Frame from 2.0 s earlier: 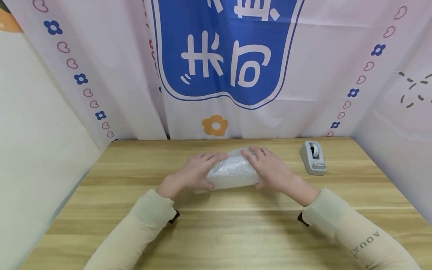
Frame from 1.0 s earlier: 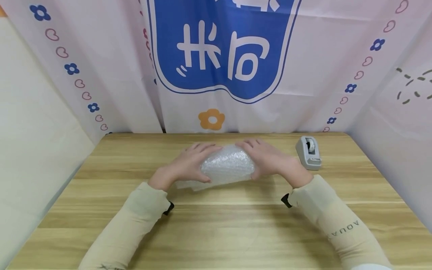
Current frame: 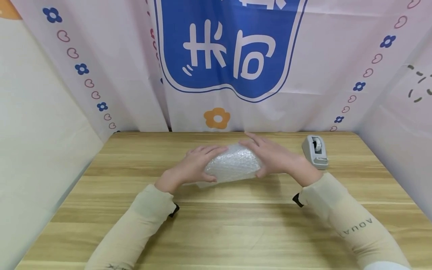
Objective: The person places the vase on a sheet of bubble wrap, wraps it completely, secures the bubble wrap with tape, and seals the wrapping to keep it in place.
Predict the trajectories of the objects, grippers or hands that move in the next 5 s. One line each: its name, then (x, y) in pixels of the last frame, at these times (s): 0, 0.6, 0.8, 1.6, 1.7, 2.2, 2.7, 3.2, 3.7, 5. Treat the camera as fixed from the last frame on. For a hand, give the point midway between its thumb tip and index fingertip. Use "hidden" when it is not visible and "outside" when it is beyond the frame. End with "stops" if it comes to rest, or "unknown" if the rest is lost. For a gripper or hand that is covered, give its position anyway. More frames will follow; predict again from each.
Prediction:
left hand: (216, 164) (215, 160) (215, 159) (218, 162) (219, 162) (218, 161) (215, 161) (215, 163) (222, 172) (221, 167)

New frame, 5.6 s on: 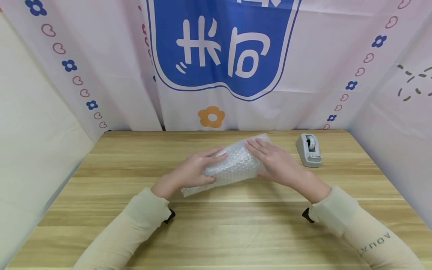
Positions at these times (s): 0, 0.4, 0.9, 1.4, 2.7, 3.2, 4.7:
right hand: (246, 160) (246, 160) (246, 158) (245, 157) (244, 153) (241, 150) (273, 140)

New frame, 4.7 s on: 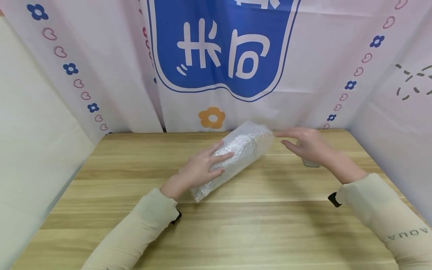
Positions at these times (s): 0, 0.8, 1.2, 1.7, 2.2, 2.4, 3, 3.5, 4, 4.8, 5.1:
right hand: (274, 140) (309, 147) (311, 154) (310, 156) (309, 156) (308, 156) (309, 154) (311, 154) (318, 157) (313, 163) (312, 166)

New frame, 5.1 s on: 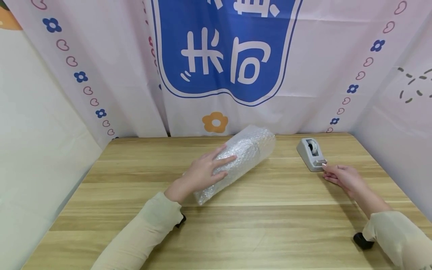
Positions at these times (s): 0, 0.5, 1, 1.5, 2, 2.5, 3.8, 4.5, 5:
strip of clear tape: (322, 164) (322, 166) (321, 168) (320, 171) (304, 167) (278, 157) (235, 154) stops
right hand: (315, 169) (316, 170) (318, 172) (316, 175) (303, 171) (278, 155) (231, 156) stops

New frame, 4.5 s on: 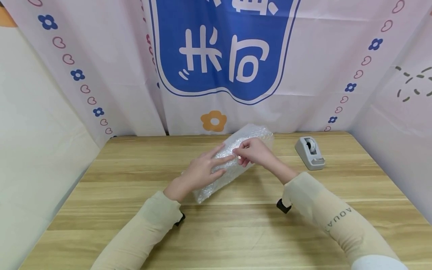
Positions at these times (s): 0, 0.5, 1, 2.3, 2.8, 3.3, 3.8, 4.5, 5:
right hand: (230, 154) (231, 155) (231, 155) (233, 159) (235, 161) (239, 164) (243, 168) (245, 169) (243, 164)

